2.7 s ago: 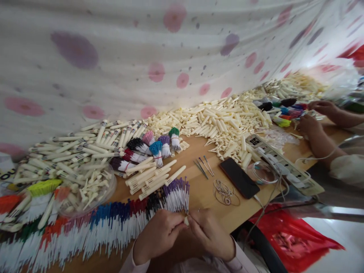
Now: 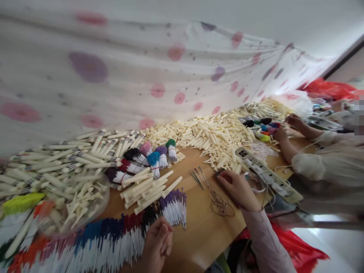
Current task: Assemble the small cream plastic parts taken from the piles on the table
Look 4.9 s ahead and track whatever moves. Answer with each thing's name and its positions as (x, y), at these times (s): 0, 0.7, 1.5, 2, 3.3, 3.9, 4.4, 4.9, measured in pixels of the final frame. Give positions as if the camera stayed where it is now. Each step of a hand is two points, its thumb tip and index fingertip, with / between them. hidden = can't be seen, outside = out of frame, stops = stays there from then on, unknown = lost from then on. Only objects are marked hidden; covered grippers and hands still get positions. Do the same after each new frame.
small cream plastic cone piece: hidden hidden (175, 208) (172, 214) (169, 214) (173, 224) (171, 227) (173, 230)
left hand: (165, 224)/(169, 234) (172, 216)/(173, 218) (160, 207)/(160, 218) (165, 210)/(165, 219) (164, 208)/(164, 215) (173, 224)/(174, 236) (170, 229)/(172, 237) (173, 231)/(172, 244)
right hand: (218, 176)/(218, 179) (210, 154)/(211, 149) (175, 210)/(180, 209) (174, 208)/(173, 219) (172, 210)/(176, 227) (175, 221)/(179, 227) (174, 224)/(177, 235) (176, 228)/(181, 240)

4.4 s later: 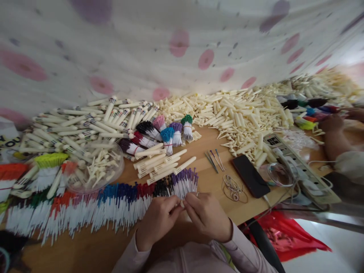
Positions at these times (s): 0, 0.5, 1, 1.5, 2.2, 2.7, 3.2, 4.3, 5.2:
small cream plastic cone piece: (183, 204) (184, 208) (180, 202) (130, 177) hidden hidden hidden hidden hidden
left hand: (181, 205)/(182, 212) (184, 208)/(183, 218) (178, 204)/(178, 208) (133, 196)/(138, 199) (161, 189)/(164, 184) (168, 189)/(161, 205) (179, 187)/(177, 185) (173, 185)/(167, 194) (170, 185)/(165, 196)
right hand: (186, 202)/(188, 212) (188, 207)/(192, 218) (183, 199)/(186, 208) (133, 181)/(144, 173) (242, 156)/(242, 159) (216, 136)/(220, 133) (219, 139)/(221, 137) (183, 196)/(182, 200) (177, 197)/(179, 202)

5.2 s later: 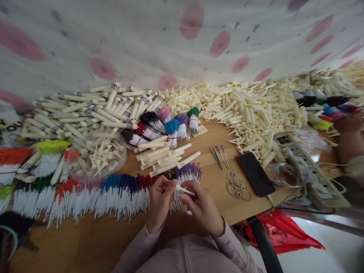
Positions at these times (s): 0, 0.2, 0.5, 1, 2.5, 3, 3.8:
small cream plastic cone piece: (181, 189) (179, 190) (178, 190) (182, 194) (183, 193) (187, 204) (186, 208)
left hand: (174, 179)/(168, 190) (173, 179)/(167, 190) (175, 179)/(168, 190) (176, 181)/(174, 192) (183, 194)/(186, 195) (188, 207)/(188, 210) (183, 207)/(178, 219)
right hand: (180, 192)/(182, 197) (178, 196)/(183, 204) (183, 189)/(181, 201) (184, 187)/(187, 205) (187, 192)/(184, 205) (189, 204)/(194, 214) (188, 205)/(193, 219)

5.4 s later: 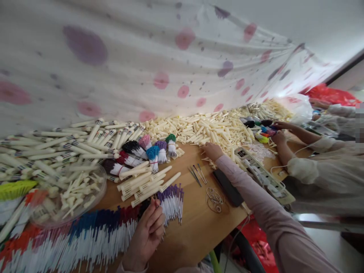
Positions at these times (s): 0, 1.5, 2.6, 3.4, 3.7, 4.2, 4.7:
small cream plastic cone piece: hidden (161, 214) (160, 214) (164, 220) (164, 223) (167, 236) (165, 228)
left hand: (156, 199)/(158, 205) (158, 205)/(157, 206) (157, 206)/(159, 208) (158, 210)/(163, 212) (161, 216)/(165, 214) (165, 230)/(164, 236) (162, 219)/(158, 230)

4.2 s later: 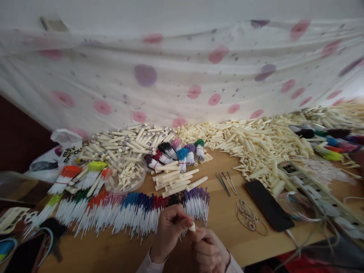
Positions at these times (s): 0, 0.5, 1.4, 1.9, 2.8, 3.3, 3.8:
small cream plastic cone piece: (192, 227) (191, 219) (193, 233) (195, 230) (151, 180) hidden hidden
left hand: (192, 217)/(189, 225) (189, 208)/(184, 219) (200, 239)/(184, 246) (195, 235)/(185, 240) (156, 183)/(153, 181) (179, 204)/(179, 196) (197, 214)/(197, 209)
right hand: (191, 220)/(198, 237) (194, 218)/(194, 235) (194, 231)/(198, 246) (196, 225)/(201, 242) (198, 213)/(203, 233) (217, 200)/(219, 210) (238, 166)/(237, 164)

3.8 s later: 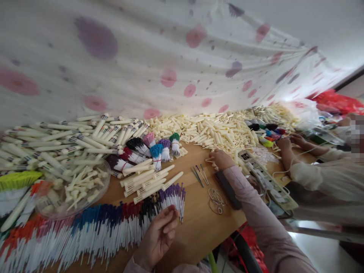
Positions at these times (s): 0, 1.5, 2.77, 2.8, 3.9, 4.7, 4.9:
small cream plastic cone piece: hidden (175, 204) (163, 213) (162, 213) (162, 214) (162, 214) (165, 209)
left hand: (174, 215)/(173, 209) (157, 201)/(162, 211) (157, 206)/(157, 216) (157, 206)/(157, 216) (158, 206)/(157, 217) (160, 206)/(160, 215) (160, 203)/(162, 207)
right hand: (210, 158)/(209, 156) (173, 208)/(170, 209) (165, 214)/(168, 224) (165, 215)/(166, 221) (166, 215)/(168, 221) (164, 215)/(166, 225) (166, 213)/(166, 218)

